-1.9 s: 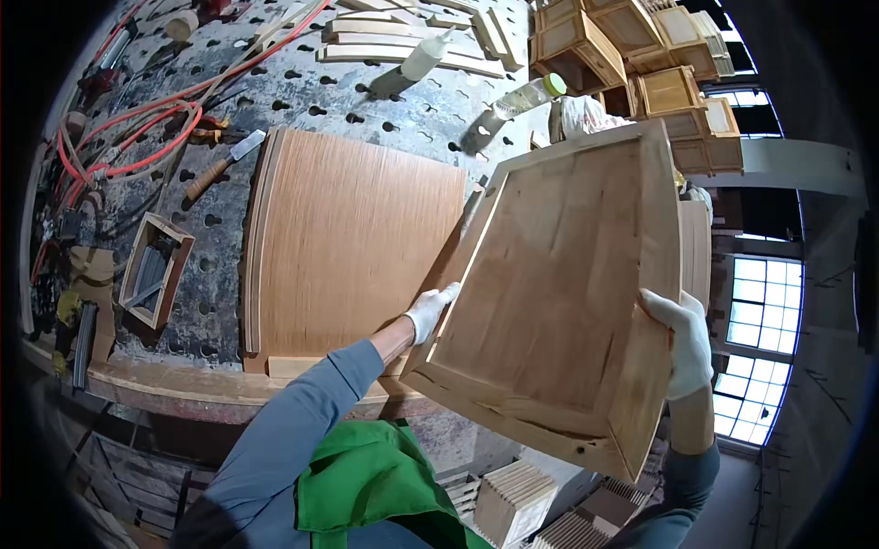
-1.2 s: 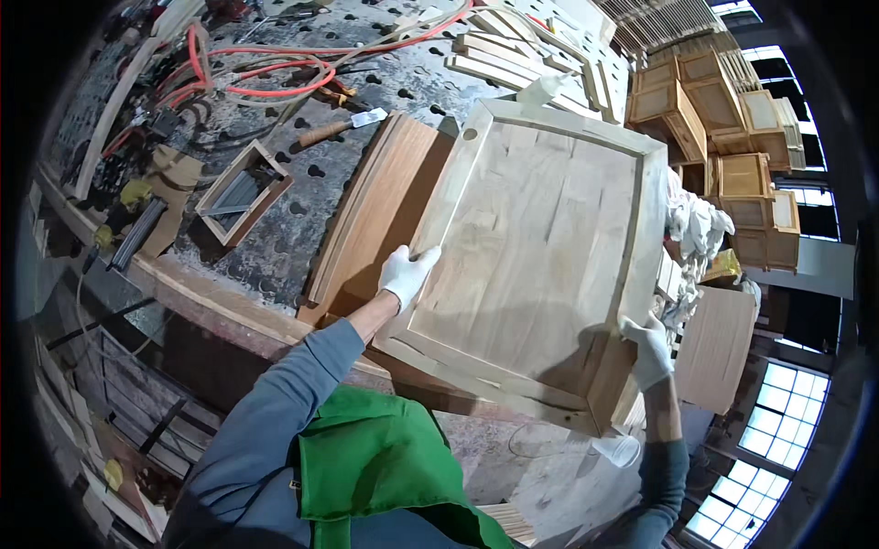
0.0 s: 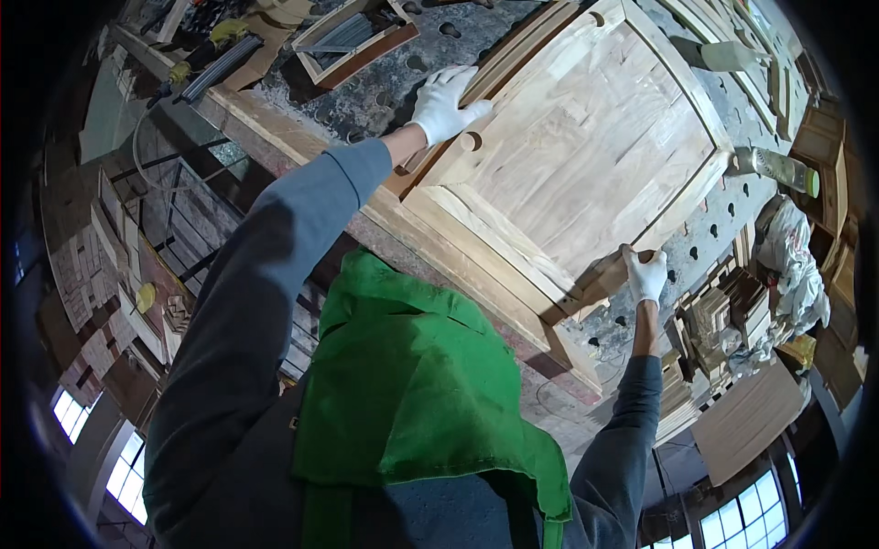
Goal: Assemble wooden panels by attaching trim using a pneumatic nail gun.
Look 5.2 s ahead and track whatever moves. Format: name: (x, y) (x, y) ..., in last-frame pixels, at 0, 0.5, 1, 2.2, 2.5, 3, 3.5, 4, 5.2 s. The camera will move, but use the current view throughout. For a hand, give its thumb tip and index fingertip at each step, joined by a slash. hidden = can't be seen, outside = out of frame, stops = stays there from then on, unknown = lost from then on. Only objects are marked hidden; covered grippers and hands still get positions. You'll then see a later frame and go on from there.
carved wooden cabinet door: (577, 154) (581, 158) (568, 175) (577, 151) (577, 150) (596, 143) (663, 163) outside (471, 531)
left hand: (487, 104)/(472, 68) (495, 120)/(478, 69) (487, 123)/(473, 68) (466, 93)/(467, 78) (463, 91)/(467, 79) (456, 100)/(464, 86) (486, 103)/(481, 72) (652, 299)/(651, 292) (483, 542)/(483, 540)
right hand: (627, 246)/(644, 260) (622, 246)/(641, 260) (616, 241)/(631, 259) (618, 241)/(632, 261) (618, 243)/(632, 263) (621, 257)/(636, 261) (673, 275)/(668, 272) outside (445, 517)/(438, 510)

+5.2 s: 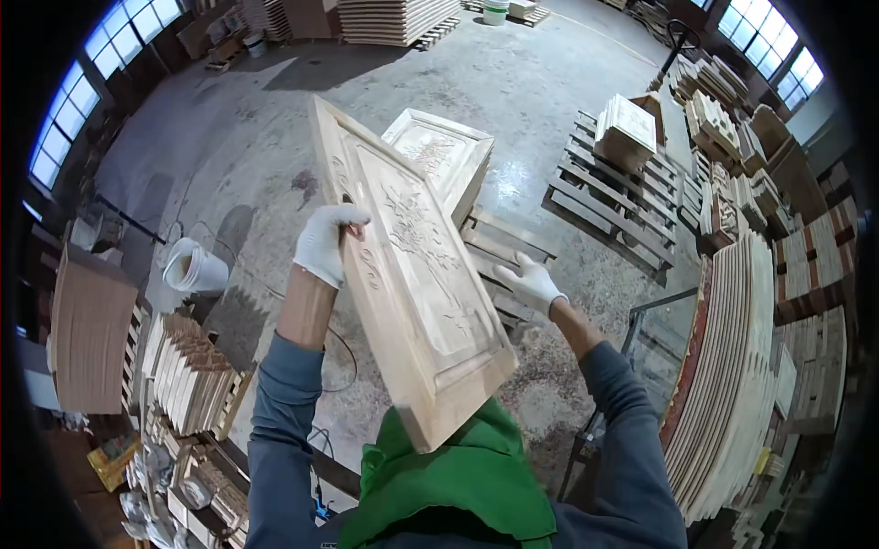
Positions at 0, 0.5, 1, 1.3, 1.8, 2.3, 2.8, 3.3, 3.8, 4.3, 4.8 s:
carved wooden cabinet door: (412, 261) (420, 177) (416, 174) (414, 174) (416, 176) (410, 176) (418, 179) (418, 179) hidden hidden hidden
left hand: (359, 221)/(361, 213) (344, 173)/(350, 174) (360, 177)/(359, 182) (360, 183)/(356, 187) (337, 222)/(328, 222) (329, 225)/(322, 227) (320, 248)/(318, 245) (488, 348)/(487, 345) outside outside outside
right hand: (490, 271)/(500, 259) (494, 211)/(496, 231) (463, 235)/(465, 252) (451, 235)/(455, 252) (442, 233)/(447, 250) (433, 229)/(445, 247) (412, 298)/(420, 311) (478, 475)/(472, 470) outside outside outside

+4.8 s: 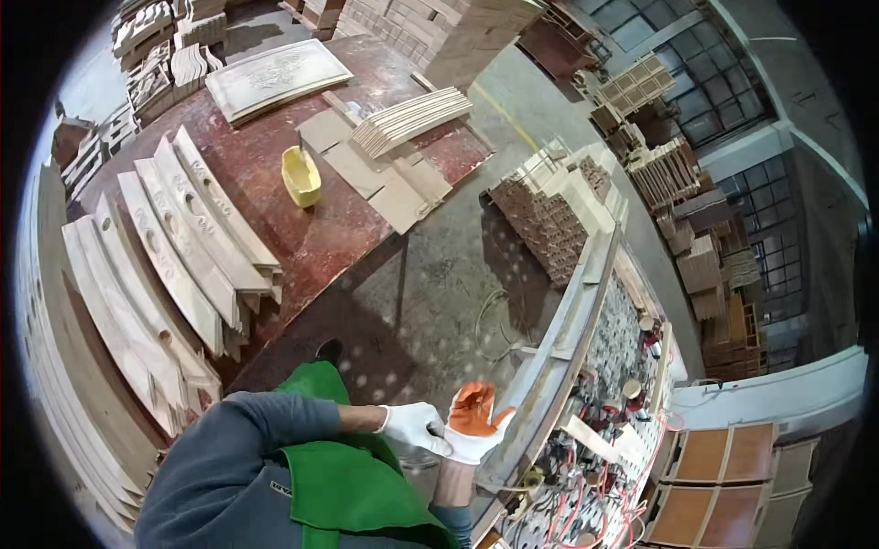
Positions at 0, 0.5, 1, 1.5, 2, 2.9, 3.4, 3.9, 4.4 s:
bundle of grooved wooden frame strips: (411, 119) (411, 119) (411, 119) (418, 126) (425, 138) (439, 159) stops
left hand: (445, 448)/(428, 444) (507, 312)/(500, 312) (430, 164)/(414, 160) (357, 150)/(336, 149) (365, 158)/(346, 158) (383, 183)/(358, 182) (392, 183)/(368, 182) (385, 194)/(359, 191) (396, 191)/(366, 190)
right hand: (515, 405)/(490, 387) (555, 268)/(540, 253) (525, 168)/(516, 169) (468, 102)/(471, 104) (468, 106)/(467, 110) (478, 128)/(472, 126) stops

